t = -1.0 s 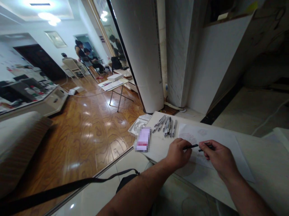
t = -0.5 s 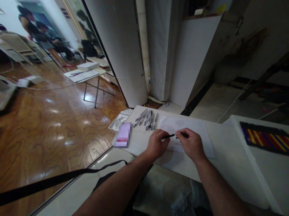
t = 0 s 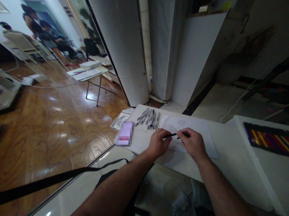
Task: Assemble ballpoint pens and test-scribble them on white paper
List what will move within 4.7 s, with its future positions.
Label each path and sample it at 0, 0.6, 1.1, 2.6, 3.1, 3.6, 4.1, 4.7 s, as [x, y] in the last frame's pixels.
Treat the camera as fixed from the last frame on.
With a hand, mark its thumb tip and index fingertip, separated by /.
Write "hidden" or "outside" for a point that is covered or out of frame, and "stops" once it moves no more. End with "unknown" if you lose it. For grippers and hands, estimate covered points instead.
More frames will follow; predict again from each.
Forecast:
black pen tip section: [183, 136] [183, 136] [185, 134] [189, 133] [188, 134] [187, 134] [184, 136] [185, 136]
left hand: [170, 138]/[171, 136] [171, 138]/[172, 137] [170, 138]/[175, 131] stops
right hand: [177, 132]/[178, 134] [177, 131]/[178, 134] [179, 130]/[179, 131] [185, 127]/[185, 128] [184, 128]/[183, 128] [182, 129]/[182, 128] [179, 131]/[178, 132] [179, 131]/[179, 131]

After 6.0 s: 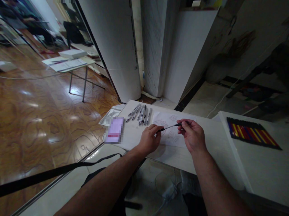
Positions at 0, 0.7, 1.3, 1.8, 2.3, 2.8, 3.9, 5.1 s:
black pen barrel: [157, 131] [157, 132] [157, 132] [159, 132] [160, 132] [159, 132] [161, 132] [164, 137]
black pen tip section: [180, 124] [175, 126] [171, 128] [171, 129] [172, 130] [172, 130] [174, 126] [176, 130]
left hand: [159, 132]/[164, 128] [160, 133]/[165, 129] [160, 133]/[165, 129] [161, 134]/[165, 130] [163, 134]/[167, 131] [162, 134]/[167, 131] [166, 134]/[168, 131] [169, 138]/[170, 134]
right hand: [182, 122]/[182, 121] [177, 124]/[177, 123] [173, 126]/[174, 124] [174, 128]/[175, 126] [174, 131]/[177, 128] [174, 131]/[176, 129] [179, 127]/[179, 126] [175, 130]/[176, 126]

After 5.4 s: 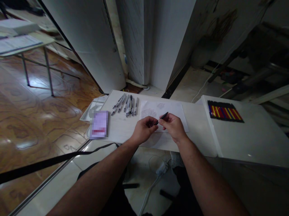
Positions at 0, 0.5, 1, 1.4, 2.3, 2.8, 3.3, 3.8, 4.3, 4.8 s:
black pen tip section: [164, 116] [172, 112] [170, 118] [175, 117] [181, 116] [167, 122] [168, 122] [166, 122] [167, 120] [170, 119]
left hand: [157, 127]/[157, 123] [156, 126]/[158, 121] [156, 125]/[158, 120] [155, 125]/[156, 123] [152, 124]/[152, 122] [153, 124]/[153, 122] [153, 124]/[153, 122] [153, 123]/[153, 122] [153, 124]/[153, 122] [158, 124]/[156, 122]
right hand: [159, 120]/[160, 117] [167, 114]/[167, 112] [161, 119]/[162, 116] [165, 114]/[165, 116] [171, 113]/[171, 114] [160, 121]/[158, 121] [158, 120]/[158, 121] [158, 121]/[157, 121] [157, 119]/[158, 120] [160, 117]/[161, 117]

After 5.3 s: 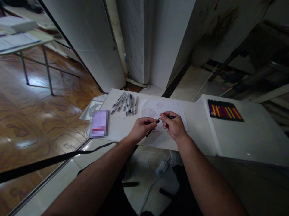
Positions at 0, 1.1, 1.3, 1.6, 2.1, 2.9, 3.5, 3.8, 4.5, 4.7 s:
black pen tip section: [171, 117] [173, 109] [170, 110] [169, 111] [162, 116] stops
right hand: [161, 115]/[162, 116] [172, 110]/[171, 107] [170, 112]/[169, 108] [169, 113]/[168, 108] [162, 118]/[160, 114] [161, 116]/[160, 114] [161, 116]/[161, 115] stops

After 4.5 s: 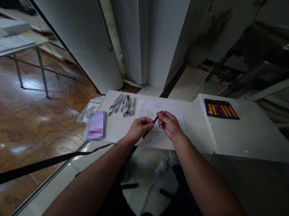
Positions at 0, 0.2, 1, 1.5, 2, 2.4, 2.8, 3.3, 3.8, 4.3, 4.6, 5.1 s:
black pen barrel: [148, 130] [148, 130] [148, 130] [148, 130] [148, 130] [148, 131] [150, 132] [145, 122] stops
black pen tip section: [158, 116] [158, 116] [158, 117] [158, 117] [158, 118] [158, 117] [158, 118] [140, 107] stops
left hand: [155, 126]/[153, 123] [156, 126]/[153, 123] [156, 126]/[153, 124] [155, 126]/[153, 124] [155, 126]/[153, 124] [155, 126]/[153, 124] [156, 127]/[154, 125] [144, 115]/[144, 114] stops
right hand: [159, 114]/[159, 115] [158, 115]/[160, 116] [159, 115]/[161, 116] [159, 115]/[159, 115] [158, 115]/[160, 116] [158, 115]/[160, 116] [157, 115]/[159, 117] [149, 130]/[149, 127] [148, 130]/[148, 131] stops

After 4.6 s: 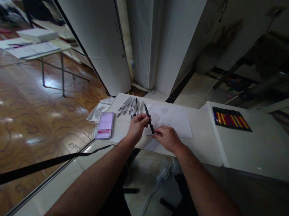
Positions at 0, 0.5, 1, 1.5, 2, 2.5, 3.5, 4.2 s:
black pen barrel: [151, 125] [152, 126] [152, 126] [152, 126] [151, 125] [152, 126] [159, 127] [171, 125]
black pen tip section: [146, 110] [147, 111] [147, 111] [148, 111] [146, 110] [149, 111] [154, 115] [171, 111]
left hand: [150, 118]/[150, 117] [151, 119]/[151, 118] [151, 118]/[150, 118] [151, 119]/[151, 119] [150, 118]/[150, 118] [152, 119]/[152, 119] [156, 123]/[155, 122] [152, 129]/[154, 129]
right hand: [154, 135]/[154, 135] [154, 134]/[154, 134] [154, 136]/[154, 135] [155, 135]/[155, 133] [155, 137]/[155, 134] [155, 134]/[156, 133] [157, 128]/[157, 126] [171, 123]/[170, 108]

